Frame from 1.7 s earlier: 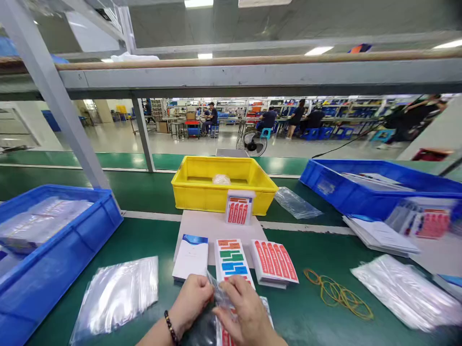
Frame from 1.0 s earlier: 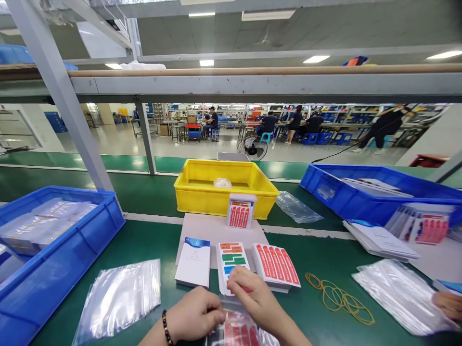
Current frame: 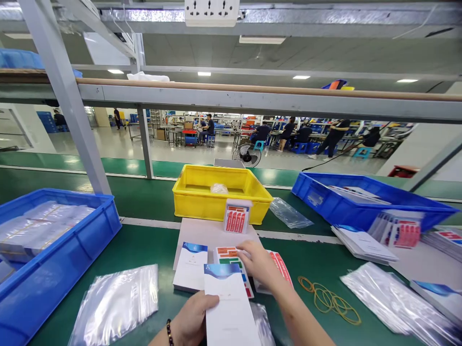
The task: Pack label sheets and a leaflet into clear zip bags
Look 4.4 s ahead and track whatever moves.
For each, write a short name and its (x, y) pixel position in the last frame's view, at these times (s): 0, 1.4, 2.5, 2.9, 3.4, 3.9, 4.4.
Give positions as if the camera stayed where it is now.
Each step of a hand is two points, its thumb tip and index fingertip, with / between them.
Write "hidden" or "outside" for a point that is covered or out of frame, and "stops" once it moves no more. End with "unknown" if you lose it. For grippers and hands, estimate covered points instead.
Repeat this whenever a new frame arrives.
clear zip bag: (260, 322) (260, 322) (260, 322) (260, 322) (246, 325) (238, 332) (232, 320)
white and blue leaflet: (228, 308) (231, 321) (234, 335) (235, 332) (249, 285) (245, 310) hidden
multicolour label sheet: (232, 262) (232, 303) (228, 287) (231, 298) (251, 261) (243, 282) hidden
red label sheet: (279, 268) (269, 265) (235, 295) (234, 314) (248, 270) (243, 291) (230, 326)
left hand: (223, 300)/(234, 298) (226, 289)/(233, 299) (228, 293)/(234, 296) (232, 299)/(237, 304) (228, 313)/(227, 319) (232, 308)/(228, 318) (226, 293)/(225, 305)
right hand: (239, 256)/(235, 255) (271, 260)/(270, 265) (243, 276)/(244, 274) (243, 276)/(249, 288) (262, 264)/(262, 264) (252, 273)/(252, 275) (234, 322)/(231, 328)

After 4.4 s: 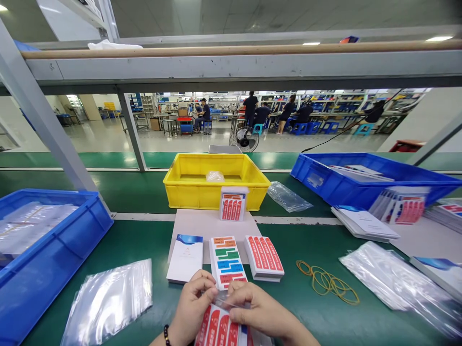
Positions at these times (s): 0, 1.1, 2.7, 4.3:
stack of filled zip bags: (256, 339) (256, 339) outside (237, 200)
left hand: (219, 288)/(218, 299) (226, 295)/(219, 304) unknown
right hand: (226, 317)/(224, 321) (227, 297)/(230, 307) outside/(271, 331) (242, 207)/(244, 205)

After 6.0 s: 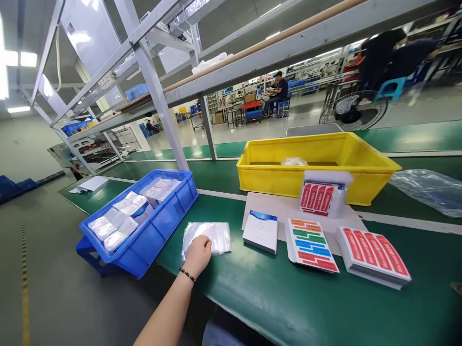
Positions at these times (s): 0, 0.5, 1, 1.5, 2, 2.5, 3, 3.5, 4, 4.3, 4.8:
clear zip bag: (207, 238) (207, 238) (280, 271) (284, 274) (283, 268) (295, 271) (317, 294) (344, 272) stops
white and blue leaflet: (261, 230) (261, 230) (261, 230) (261, 230) (261, 230) (261, 230) (261, 230) (271, 229) (307, 281) (314, 287) (319, 294)
left hand: (207, 242)/(212, 245) (212, 244)/(208, 244) (276, 267)/(274, 280) (299, 244)/(295, 261) (296, 263)/(287, 268) (297, 257)/(301, 262) (298, 289)/(306, 301) (300, 264)/(315, 281) (300, 267)/(314, 279) (301, 269)/(315, 289) (305, 277)/(315, 300)

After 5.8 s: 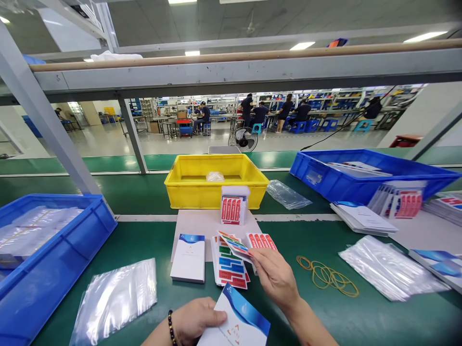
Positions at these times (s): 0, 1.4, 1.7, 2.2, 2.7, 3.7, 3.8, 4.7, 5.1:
clear zip bag: (255, 302) (255, 302) (255, 302) (255, 302) (255, 302) hidden hidden (233, 328) (230, 328)
white and blue leaflet: (237, 322) (235, 327) (234, 325) (228, 317) (232, 313) (231, 308) (232, 311) (244, 272) (240, 285)
multicolour label sheet: (237, 246) (228, 253) (230, 246) (229, 295) (229, 299) (223, 285) (226, 286) (243, 252) (235, 267)
red label sheet: (263, 243) (263, 243) (263, 243) (263, 243) (263, 243) (223, 286) (225, 290) (241, 257) (234, 270)
left hand: (227, 314)/(238, 331) (227, 319)/(236, 333) (228, 317)/(237, 331) (217, 272)/(231, 284) (222, 276)/(230, 286) (223, 282)/(226, 280) (225, 286)/(229, 285) (227, 308)/(230, 313) (225, 299)/(226, 304)
right hand: (253, 260)/(242, 255) (240, 232)/(239, 238) (243, 225)/(240, 230) (243, 253)/(243, 263) (271, 246)/(278, 255) (237, 273)/(233, 270) (239, 268)/(236, 264) (256, 248)/(256, 248) (248, 255)/(247, 255)

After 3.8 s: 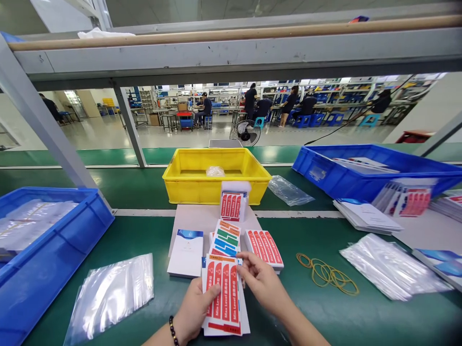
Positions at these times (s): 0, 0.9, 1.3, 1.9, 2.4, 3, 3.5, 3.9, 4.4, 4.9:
white and blue leaflet: (230, 309) (242, 270) (238, 283) hidden hidden hidden hidden hidden hidden hidden
multicolour label sheet: (223, 288) (243, 252) (234, 267) hidden hidden hidden hidden hidden hidden hidden
red label sheet: (222, 290) (240, 256) (232, 269) (220, 332) (223, 333) (227, 334) stops
clear zip bag: (112, 296) (112, 296) (112, 296) (112, 296) (112, 296) (112, 296) (115, 292) (181, 298) (213, 312) (214, 312)
left hand: (223, 285)/(227, 283) (224, 306)/(227, 311) (222, 297)/(223, 302) (221, 287)/(220, 284) (219, 287)/(214, 293) (206, 289)/(212, 287) (124, 298)/(114, 311) (171, 298)/(164, 320) (217, 269)/(216, 287) (218, 291)/(211, 302)
right hand: (237, 266)/(234, 261) (256, 247)/(256, 246) (247, 253)/(246, 252) (233, 301)/(224, 300) (229, 287)/(234, 295) (233, 275)/(229, 270) (242, 265)/(240, 270) (220, 282)/(214, 285) (220, 289)/(212, 283) (225, 281)/(225, 294)

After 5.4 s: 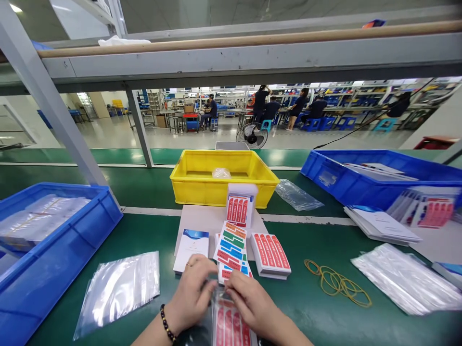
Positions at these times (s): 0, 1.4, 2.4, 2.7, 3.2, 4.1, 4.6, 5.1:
clear zip bag: (220, 315) hidden (273, 327) stops
white and blue leaflet: (192, 247) (229, 291) (232, 313) (231, 312) (228, 304) (227, 310) stops
multicolour label sheet: (231, 246) (233, 241) (228, 303) (228, 301) (224, 294) (225, 298) stops
red label sheet: (271, 252) (271, 252) (267, 247) (269, 249) (262, 250) (264, 243) (264, 253) (265, 251)
left hand: (217, 284)/(221, 285) (218, 282)/(230, 278) (228, 282)/(233, 288) (228, 283)/(233, 290) (224, 274)/(228, 276) (226, 276)/(230, 279) stops
right hand: (231, 289)/(229, 300) (241, 238)/(239, 235) (262, 250)/(258, 257) (276, 246)/(283, 255) (290, 243)/(288, 247) (267, 256)/(266, 264) (268, 269)/(269, 271) (274, 264)/(269, 268)

